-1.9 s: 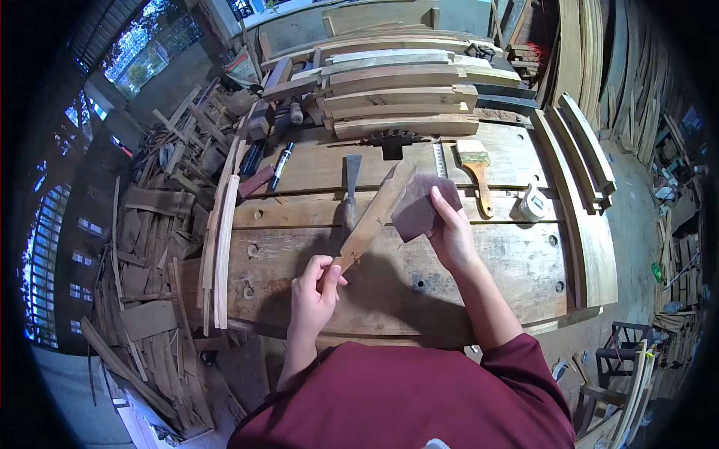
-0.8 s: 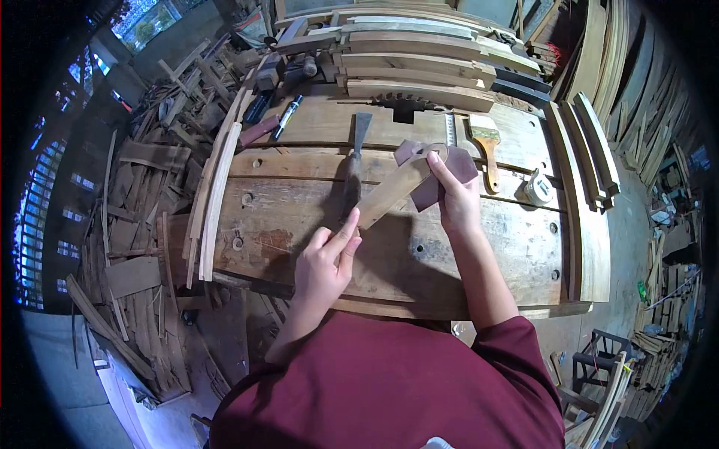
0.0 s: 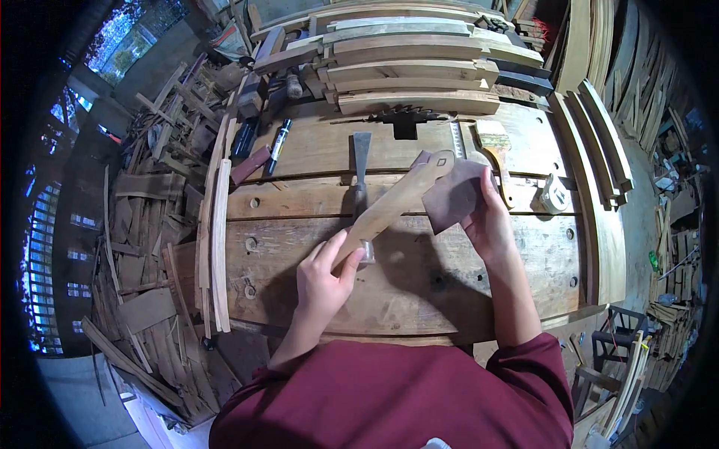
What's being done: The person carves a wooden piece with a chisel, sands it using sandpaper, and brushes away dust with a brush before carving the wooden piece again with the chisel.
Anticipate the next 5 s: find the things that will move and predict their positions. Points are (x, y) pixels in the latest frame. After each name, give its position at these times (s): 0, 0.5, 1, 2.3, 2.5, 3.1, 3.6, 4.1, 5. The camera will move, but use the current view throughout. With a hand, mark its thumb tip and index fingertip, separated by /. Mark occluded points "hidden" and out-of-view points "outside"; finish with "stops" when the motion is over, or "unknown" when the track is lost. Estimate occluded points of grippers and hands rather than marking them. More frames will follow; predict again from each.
carved wooden piece: (388, 210) (391, 215) (400, 220) (398, 231) (398, 224) (404, 225) (408, 220) (414, 212) (358, 232)
maroon sandpaper sheet: (452, 194) (428, 206) (425, 225) (424, 225) (421, 229) (431, 222) (453, 212) (413, 239) (448, 187)
left hand: (360, 251)/(346, 230) (367, 261)/(355, 256) (371, 277)/(359, 268) (374, 279)/(359, 278) (372, 276)/(357, 276) (373, 273)/(359, 274) (377, 265)/(362, 266) (380, 255)/(365, 258) (345, 255)/(361, 287)
right hand: (486, 170)/(466, 166) (468, 185)/(442, 175) (461, 196)/(427, 186) (466, 196)/(430, 188) (464, 200)/(424, 194) (485, 201)/(455, 195) (500, 190)/(456, 176) (457, 207)/(420, 196) (476, 185)/(452, 178)

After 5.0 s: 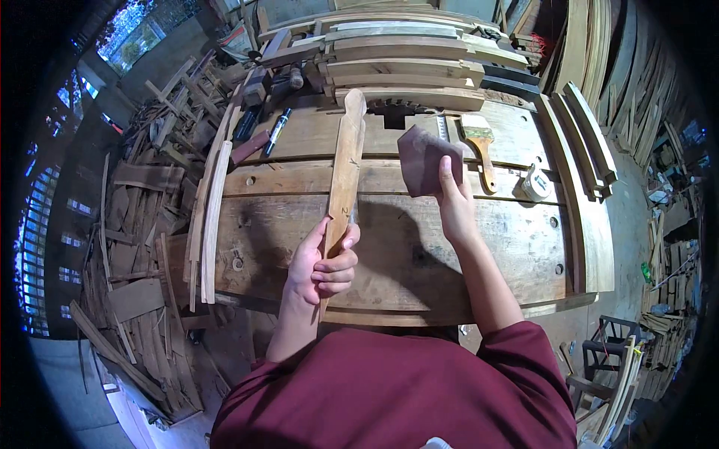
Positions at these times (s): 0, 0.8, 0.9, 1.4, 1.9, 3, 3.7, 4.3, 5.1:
carved wooden piece: (343, 193) (372, 201) (374, 201) (377, 199) (402, 200) (408, 201) (403, 210) (361, 179) (399, 214)
maroon sandpaper sheet: (428, 162) (414, 185) (414, 185) (413, 189) (417, 164) (390, 189) (426, 171) (429, 171) (409, 203)
left hand: (329, 215)/(343, 245) (356, 234)/(376, 241) (359, 236)/(377, 241) (349, 231)/(382, 238) (371, 241)/(367, 208) (368, 239)/(366, 209) (361, 248)/(360, 216) (331, 242)/(328, 211) (360, 241)/(333, 255)
right hand: (454, 158)/(432, 155) (442, 162)/(418, 160) (444, 163)/(418, 161) (445, 167)/(418, 165) (463, 162)/(435, 149) (431, 183)/(407, 176) (464, 170)/(440, 161) (461, 155)/(441, 151) (432, 206)/(417, 184)

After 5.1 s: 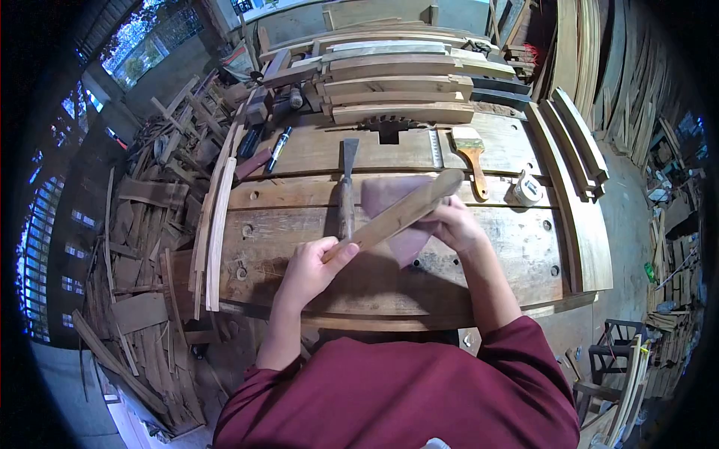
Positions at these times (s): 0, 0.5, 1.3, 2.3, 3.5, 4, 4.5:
carved wooden piece: (392, 221) (398, 222) (389, 223) (307, 198) (403, 205) (354, 192) (337, 208)
maroon sandpaper sheet: (401, 211) (387, 217) (436, 190) (404, 189) (430, 176) (418, 172) (421, 174)
left hand: (356, 247)/(331, 262) (360, 246)/(349, 256) (342, 245)/(332, 262) (289, 234)/(310, 251) (390, 258)/(397, 267) (368, 252)/(377, 267) (320, 248)/(349, 266)
right hand: (422, 212)/(408, 193) (406, 227)/(396, 210) (454, 203)/(435, 173) (410, 200)/(409, 169) (444, 170)/(419, 156) (450, 168)/(427, 156) (458, 166)/(431, 156)

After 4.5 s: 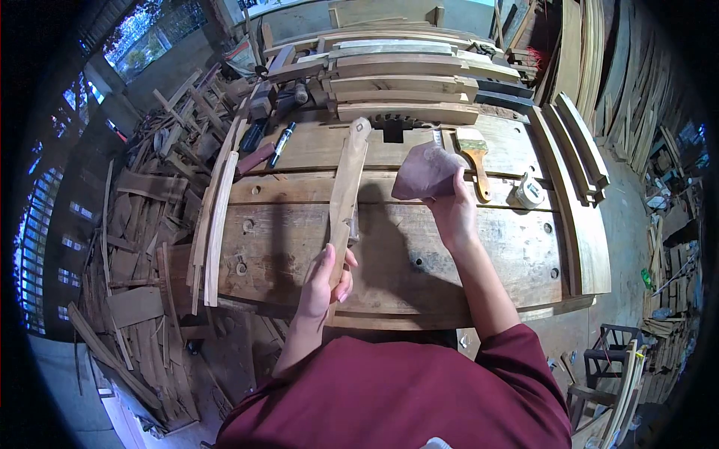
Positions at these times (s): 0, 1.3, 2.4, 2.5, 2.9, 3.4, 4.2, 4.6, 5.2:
carved wooden piece: (343, 204) (377, 208) (380, 187) (388, 188) (422, 203) (419, 199) (397, 209) (415, 222) (360, 194)
maroon sandpaper sheet: (427, 173) (413, 181) (424, 192) (427, 192) (420, 180) (415, 184) (432, 181) (405, 204) (444, 192)
left hand: (324, 244)/(353, 263) (378, 266)/(364, 278) (345, 228)/(376, 247) (350, 229)/(380, 249) (368, 236)/(370, 249) (349, 209)/(344, 223) (345, 209)/(310, 227) (357, 216)/(323, 231) (311, 206)/(287, 235)
right hand: (463, 166)/(437, 155) (450, 173)/(428, 165) (447, 182)/(436, 169) (448, 182)/(437, 169) (448, 206)/(435, 171) (444, 203)/(428, 175) (473, 167)/(439, 165) (426, 183)/(393, 197) (468, 163)/(443, 161)

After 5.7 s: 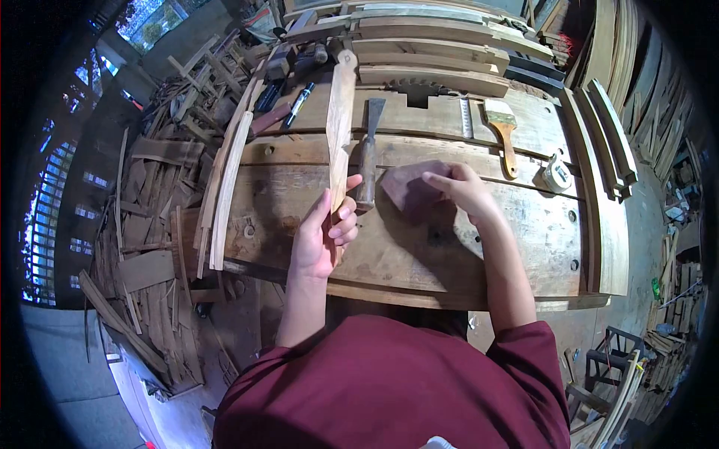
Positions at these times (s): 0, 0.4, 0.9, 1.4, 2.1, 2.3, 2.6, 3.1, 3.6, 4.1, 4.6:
carved wooden piece: (338, 144) (375, 151) (466, 127) (440, 154) (437, 153) (434, 150) (428, 150) (421, 122) (426, 109) (428, 144) (431, 145)
wooden-handled chisel: (367, 149) (367, 149) (367, 149) (358, 147) (379, 168) (386, 176) (395, 182) (430, 166) (453, 150) (383, 130) (365, 149)
left hand: (324, 190)/(356, 180) (358, 206)/(391, 200) (378, 195)/(371, 168) (349, 188)/(341, 149) (390, 179)/(378, 174) (408, 200)/(399, 196) (424, 191)/(408, 202) (452, 186)/(438, 193) (476, 183)/(463, 180) (376, 148)/(373, 131) (339, 439)/(367, 395)
right hand: (426, 176)/(433, 180) (413, 172)/(402, 167) (457, 141)/(454, 145) (443, 165)/(445, 146) (441, 157)/(429, 158) (439, 156)/(428, 159) (431, 158)/(424, 167) (427, 161)/(426, 176) (425, 169)/(428, 170) (428, 157)/(423, 168) (433, 157)/(434, 167)

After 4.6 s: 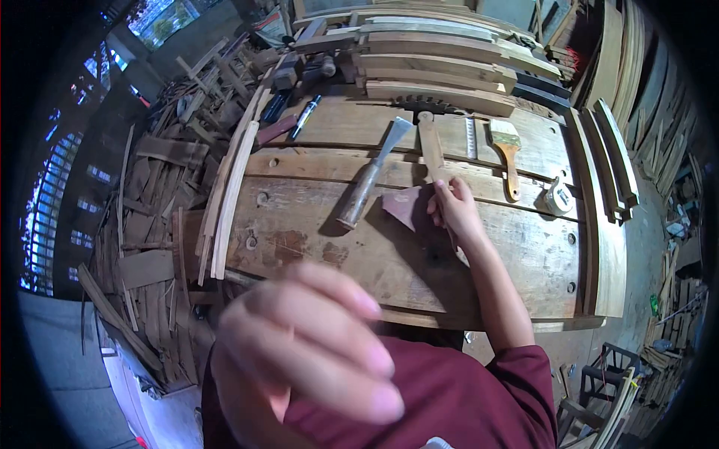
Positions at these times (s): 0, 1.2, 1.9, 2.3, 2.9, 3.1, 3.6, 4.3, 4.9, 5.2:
wooden-handled chisel: (374, 169) (374, 169) (374, 169) (374, 169) (374, 169) (368, 174) (319, 163) (285, 189) stops
left hand: outside/(363, 424) outside unknown
right hand: (437, 178)/(437, 188) (440, 178)/(438, 186) (439, 182)/(437, 186) (437, 182)/(436, 185) (438, 182)/(438, 180) (431, 190)/(433, 186) (429, 199)/(445, 180) stops

